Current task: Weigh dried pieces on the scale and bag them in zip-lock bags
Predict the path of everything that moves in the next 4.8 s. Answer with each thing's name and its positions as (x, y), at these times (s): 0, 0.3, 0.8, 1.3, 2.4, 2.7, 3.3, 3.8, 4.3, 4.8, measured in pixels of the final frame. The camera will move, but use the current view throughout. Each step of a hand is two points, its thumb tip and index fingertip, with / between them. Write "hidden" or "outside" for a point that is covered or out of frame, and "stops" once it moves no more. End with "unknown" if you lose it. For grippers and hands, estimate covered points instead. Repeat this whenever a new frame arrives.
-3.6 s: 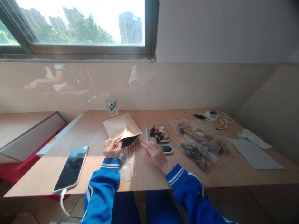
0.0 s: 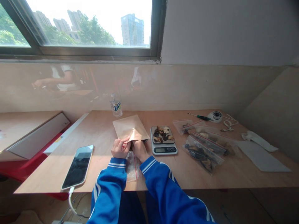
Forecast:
brown paper pouch: (130, 129) (130, 128) (131, 128) (131, 128) (130, 126) (126, 124) stops
clear zip-lock bag with red seal: (133, 167) (133, 167) (133, 167) (133, 167) (133, 167) (130, 162) (125, 160) (133, 162) (138, 161) (139, 154)
left hand: (128, 140)/(129, 138) (128, 139)/(128, 137) (129, 139)/(127, 137) (129, 139)/(128, 137) (126, 137)/(125, 134) (118, 139)/(119, 132) (132, 159)/(131, 161) (145, 159)/(144, 166) (133, 155)/(135, 166) (133, 146)/(137, 154)

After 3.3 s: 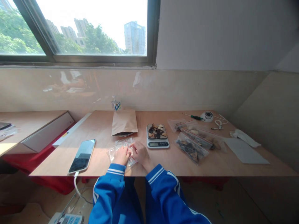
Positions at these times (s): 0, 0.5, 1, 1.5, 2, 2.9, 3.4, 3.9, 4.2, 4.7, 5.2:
clear zip-lock bag with red seal: (122, 151) (129, 151) (132, 150) (134, 146) (139, 145) (138, 147) (138, 147) (140, 147) stops
left hand: (128, 152)/(128, 154) (139, 149)/(138, 155) (128, 144)/(130, 154) (129, 139)/(132, 146) (135, 139)/(136, 147) (134, 139)/(136, 146) (132, 139)/(135, 146) (134, 139)/(135, 146) stops
right hand: (134, 148)/(130, 149) (140, 152)/(140, 154) (165, 150)/(168, 155) (160, 135)/(162, 130) (162, 133)/(159, 130) (141, 137)/(137, 137) (150, 130)/(150, 126) (156, 132)/(151, 131) (153, 126)/(149, 126) (151, 128)/(153, 122) (157, 131)/(154, 126)

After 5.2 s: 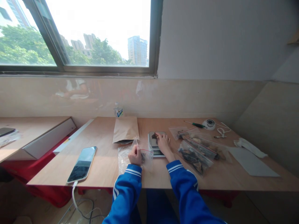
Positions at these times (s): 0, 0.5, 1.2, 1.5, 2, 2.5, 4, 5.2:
clear zip-lock bag with red seal: (143, 154) (143, 154) (144, 156) (143, 155) (144, 151) (152, 150) (156, 154) (157, 155)
pile of dried brown and cream pieces: (155, 136) (146, 139) (145, 157) (145, 157) (145, 151) (152, 152) (156, 156) (156, 157)
left hand: (137, 146)/(138, 154) (137, 146)/(138, 153) (138, 146)/(138, 154) (138, 146)/(139, 154) (139, 149)/(142, 155) (142, 145)/(143, 141) (145, 145)/(145, 145) (146, 144)/(145, 146)
right hand: (159, 139)/(156, 134) (146, 138)/(143, 136) (157, 138)/(156, 138) (154, 136)/(155, 128) (149, 146)/(149, 141) (161, 143)/(156, 140) (170, 147)/(167, 148) (172, 148)/(169, 150)

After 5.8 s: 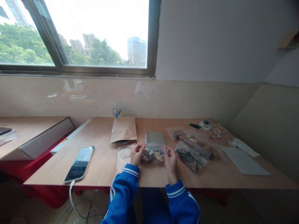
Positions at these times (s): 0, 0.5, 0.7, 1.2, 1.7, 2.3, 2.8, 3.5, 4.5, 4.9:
clear zip-lock bag with red seal: (153, 155) (154, 155) (154, 155) (154, 156) (153, 155) (154, 156) (153, 156) (152, 157) (156, 163) (156, 161)
pile of dried brown and cream pieces: (153, 157) (154, 157) (153, 157) (153, 157) (153, 157) (153, 158) (153, 158) (152, 158) (156, 164) (156, 163)
left hand: (145, 145)/(145, 147) (145, 146)/(145, 146) (145, 146)/(145, 146) (145, 146)/(143, 148) (145, 146)/(145, 147) (147, 147)/(146, 148) (148, 148)/(147, 149) (150, 150)/(149, 150) (149, 149)/(150, 149) (147, 147)/(148, 148)
right hand: (165, 148)/(164, 148) (166, 148)/(166, 147) (165, 147)/(166, 145) (165, 148)/(164, 149) (160, 149)/(160, 148) (161, 150)/(161, 150) (157, 151)/(156, 150) (154, 151)/(152, 150) (153, 150)/(154, 153) (155, 151)/(154, 154)

